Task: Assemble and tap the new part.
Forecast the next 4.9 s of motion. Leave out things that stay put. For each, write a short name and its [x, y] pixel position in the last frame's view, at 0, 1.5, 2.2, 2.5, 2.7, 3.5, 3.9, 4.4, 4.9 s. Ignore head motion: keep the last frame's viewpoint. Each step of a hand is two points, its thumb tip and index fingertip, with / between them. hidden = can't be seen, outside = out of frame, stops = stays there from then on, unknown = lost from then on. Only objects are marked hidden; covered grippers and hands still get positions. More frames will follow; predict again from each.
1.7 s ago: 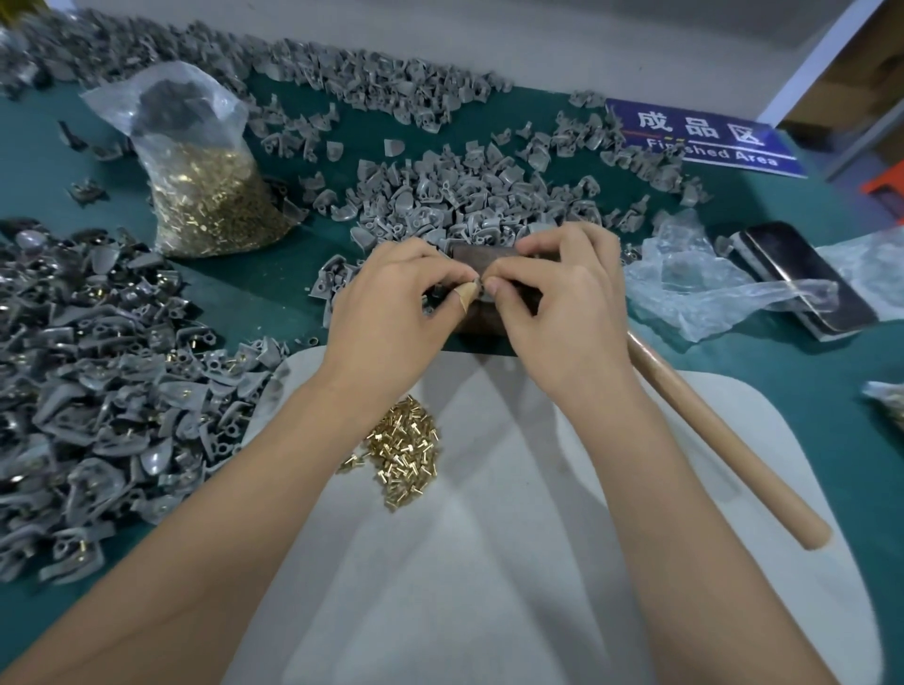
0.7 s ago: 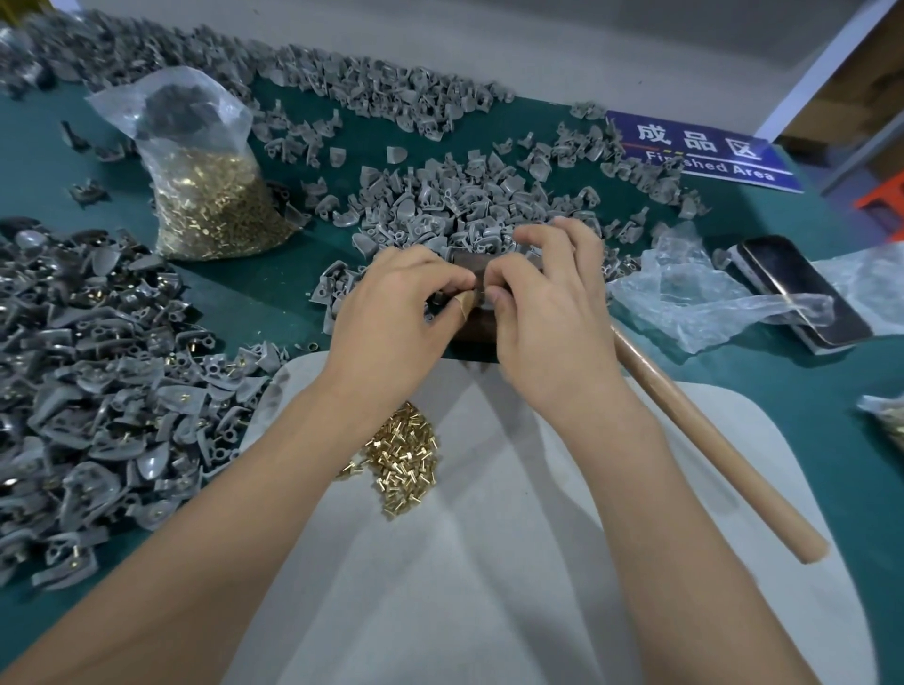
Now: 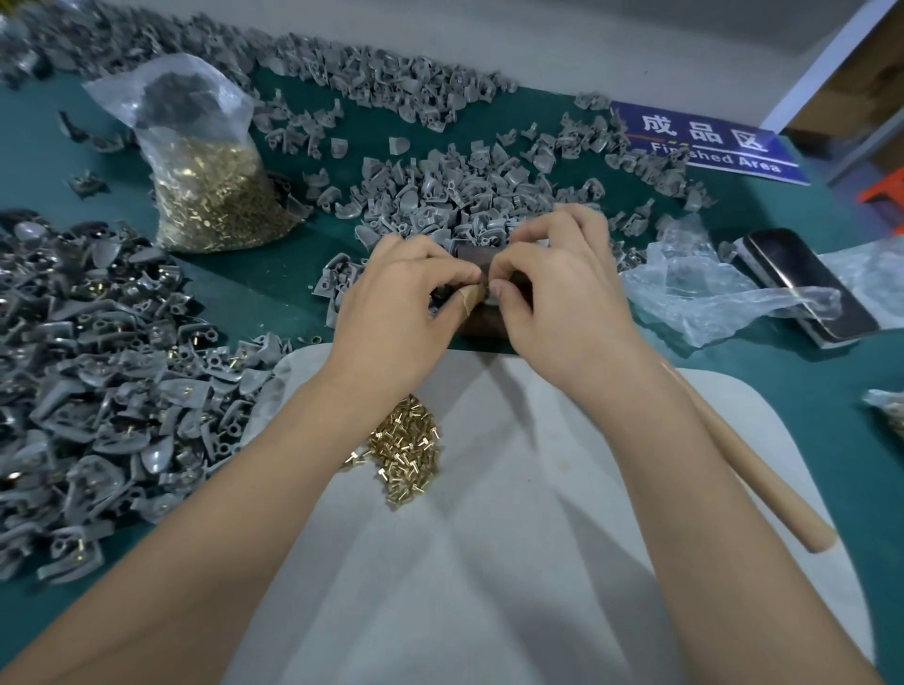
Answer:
wooden-handled hammer: [675, 384] [716, 370] [686, 371] [685, 375] [676, 375] [695, 381] [679, 355] [692, 352] [673, 387]
left hand: [478, 288]/[481, 273] [481, 292]/[479, 275] [471, 289]/[477, 284] [477, 287]/[475, 286] [475, 285]/[474, 286] [476, 283]/[474, 287] [475, 281]/[472, 283] [471, 282]/[469, 283] [464, 281]/[463, 286]
right hand: [503, 280]/[500, 282] [594, 289]/[598, 279] [570, 251]/[556, 233] [570, 253]/[554, 228] [558, 263]/[540, 238] [567, 262]/[546, 234] [577, 248]/[558, 213] [613, 249]/[605, 193] [572, 299]/[557, 261]

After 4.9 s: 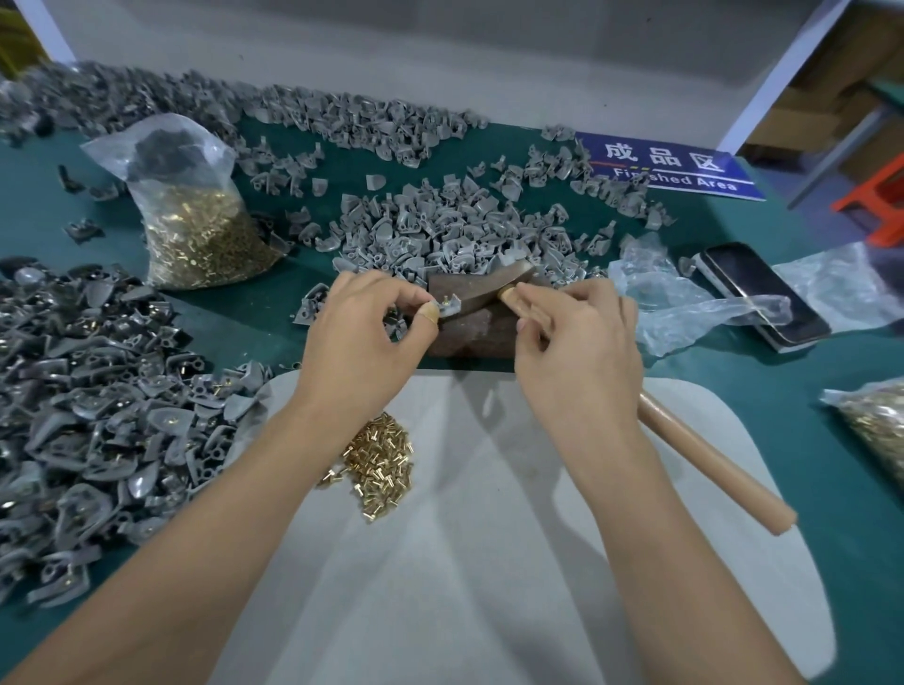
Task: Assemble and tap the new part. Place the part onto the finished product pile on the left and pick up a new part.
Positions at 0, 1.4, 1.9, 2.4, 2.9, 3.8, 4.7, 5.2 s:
small gray plastic part: hidden hidden hidden hidden hidden [330, 332] [419, 270] [446, 303]
left hand: [431, 305]/[432, 309] [101, 417]/[89, 399] [310, 476]/[316, 451] [338, 470]/[332, 469] [312, 417]/[314, 431] [323, 339]/[330, 323] [431, 273]/[439, 252] [435, 309]/[443, 294]
right hand: [534, 316]/[518, 283] [241, 379]/[236, 385] [394, 376]/[387, 383] [383, 391]/[377, 396] [378, 370]/[369, 377] [415, 321]/[412, 323] [517, 277]/[514, 270] [512, 311]/[504, 301]

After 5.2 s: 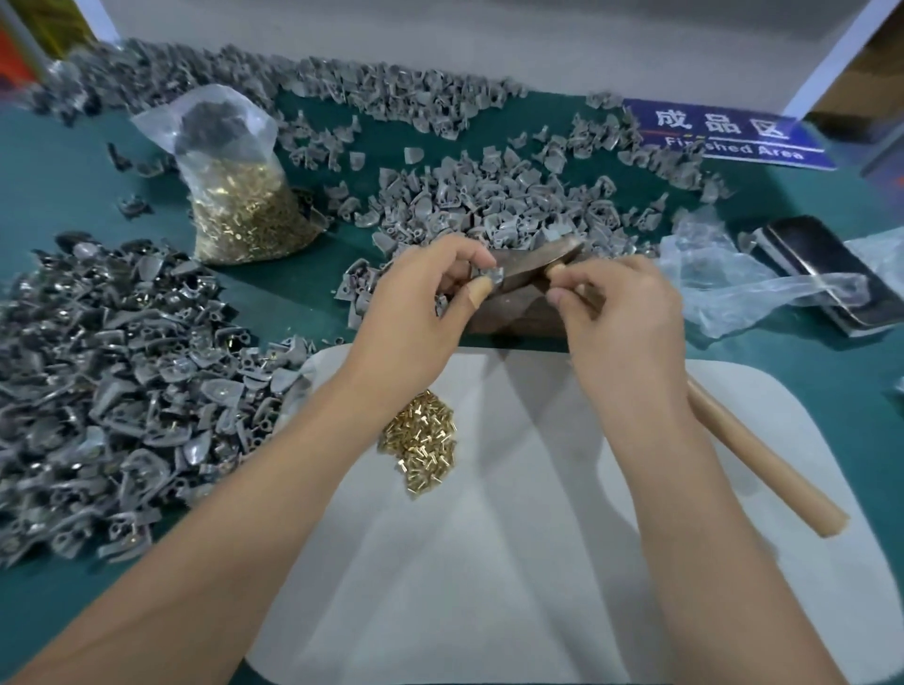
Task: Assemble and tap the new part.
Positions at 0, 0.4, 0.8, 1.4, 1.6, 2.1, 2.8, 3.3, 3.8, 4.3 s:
wooden-handled hammer: [674, 377] [663, 397] [655, 397] [658, 397] stops
small gray plastic part: [492, 278] [480, 285] [492, 294] [500, 296] [499, 296] [494, 289] [517, 301] [522, 297] [515, 296] [512, 301]
left hand: [481, 284]/[490, 269] [493, 292]/[494, 283] [494, 300]/[495, 257] [489, 299]/[499, 267] [488, 298]/[493, 264] [511, 313]/[493, 270] [485, 306]/[502, 267] [506, 305]/[523, 259] [497, 296]/[498, 259] [498, 295]/[503, 285]
right hand: [560, 288]/[552, 277] [570, 272]/[559, 265] [546, 270]/[533, 255] [547, 264]/[531, 249] [549, 265]/[529, 251] [550, 267]/[530, 253] [556, 267]/[538, 256] [552, 282]/[541, 276] [559, 276]/[545, 269] [525, 290]/[522, 291]

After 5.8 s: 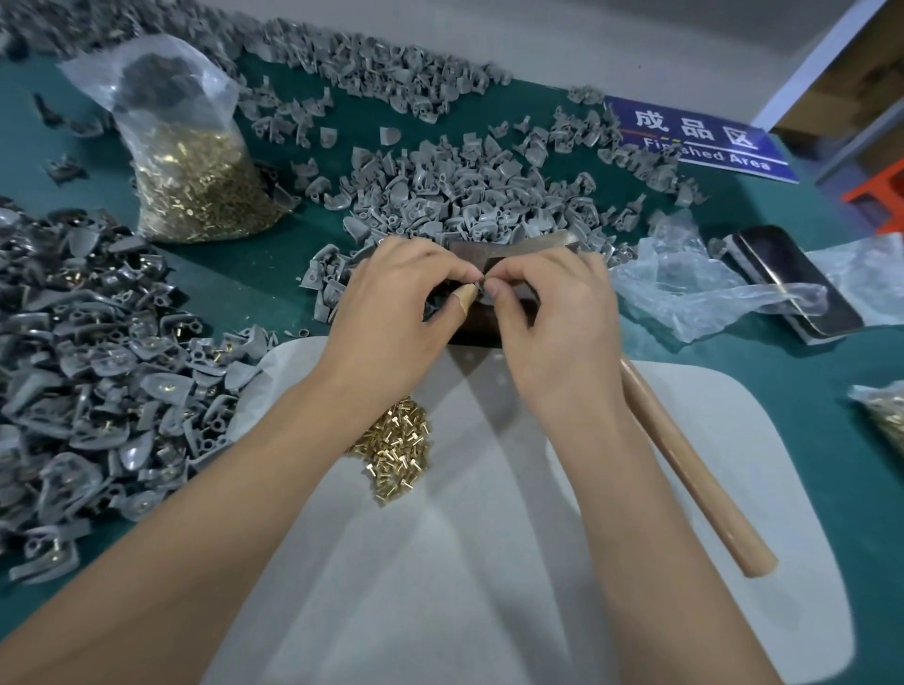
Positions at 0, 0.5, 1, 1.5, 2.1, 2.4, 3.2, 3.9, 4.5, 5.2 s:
wooden-handled hammer: [638, 397] [638, 397] [638, 397] [638, 397] [638, 397] [638, 397] [650, 407] [674, 376] [654, 366] [660, 368]
left hand: [469, 286]/[476, 277] [470, 287]/[475, 277] [470, 286]/[474, 275] [467, 287]/[472, 279] [468, 286]/[474, 276] [470, 285]/[473, 276] [458, 280]/[463, 272] [460, 280]/[465, 272] [464, 278]/[460, 268] [458, 276]/[455, 269]
right hand: [499, 277]/[490, 279] [494, 282]/[489, 281] [491, 277]/[481, 280] [494, 275]/[479, 278] [496, 277]/[483, 298] [497, 281]/[486, 294] [547, 278]/[567, 257] [568, 238]/[557, 232] [541, 251]/[548, 250] [539, 251]/[543, 251]

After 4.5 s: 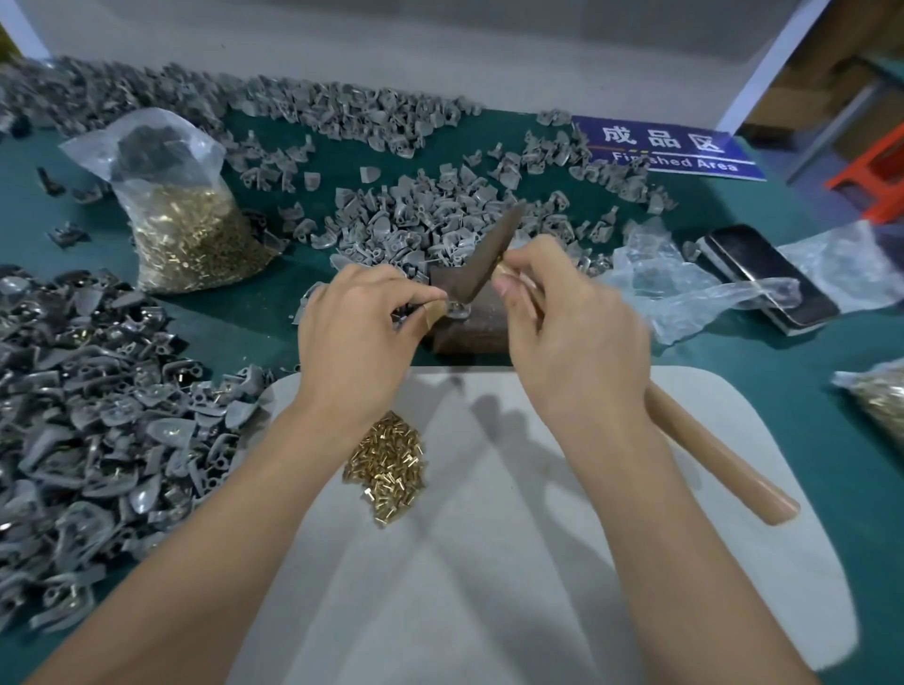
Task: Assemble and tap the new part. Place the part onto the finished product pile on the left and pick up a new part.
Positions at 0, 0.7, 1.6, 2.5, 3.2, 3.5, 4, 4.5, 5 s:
wooden-handled hammer: [626, 371] [632, 374] [628, 377] [645, 380] [634, 377] [647, 384] stops
small gray plastic part: [456, 309] [456, 310] [455, 311] [452, 309] [456, 310] [410, 307] hidden hidden hidden
left hand: [446, 303]/[442, 293] [440, 301]/[437, 295] [441, 303]/[438, 295] [428, 298]/[433, 291] [442, 311]/[448, 299] [390, 320]/[398, 304] [180, 410]/[182, 391] [339, 443]/[350, 423] [428, 565]/[364, 402]
right hand: [512, 273]/[519, 271] [511, 273]/[514, 273] [512, 273]/[512, 273] [540, 258]/[544, 254] [527, 288]/[527, 304] [423, 313]/[420, 298] [301, 401]/[295, 387] [386, 403]/[369, 411] [401, 383]/[378, 401]

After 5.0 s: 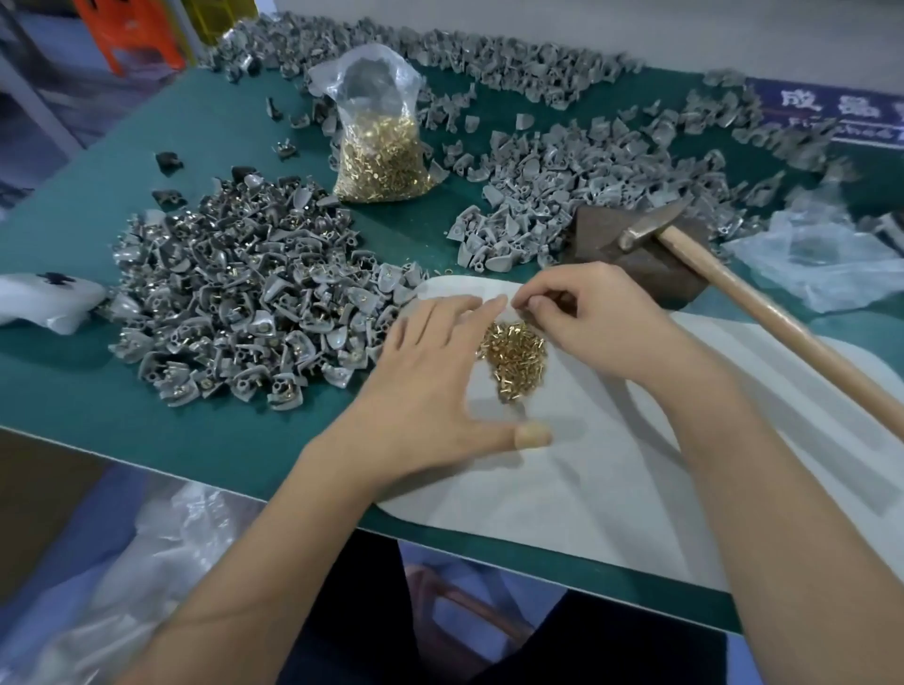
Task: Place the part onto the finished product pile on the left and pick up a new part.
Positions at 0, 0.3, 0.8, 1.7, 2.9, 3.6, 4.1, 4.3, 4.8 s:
small gray plastic part: hidden hidden hidden hidden [502, 256] [507, 245] [503, 243] [498, 248] [486, 224]
small heap of brass rivets: [514, 359] [523, 357] [521, 322] [494, 328] stops
left hand: [550, 428]/[507, 300] [570, 369]/[522, 277] [548, 331]/[551, 319] [460, 225]/[497, 274] [508, 259]/[512, 236] [496, 239]/[515, 217] [482, 238]/[510, 239] [477, 239]/[505, 226] [471, 224]/[490, 206]
right hand: [536, 296]/[513, 308] [550, 281]/[526, 289] [575, 269]/[550, 276] [565, 279]/[542, 281] [556, 309]/[529, 304] [539, 303]/[508, 302] [540, 308]/[519, 299] [534, 307]/[518, 304] [517, 302]/[482, 291]

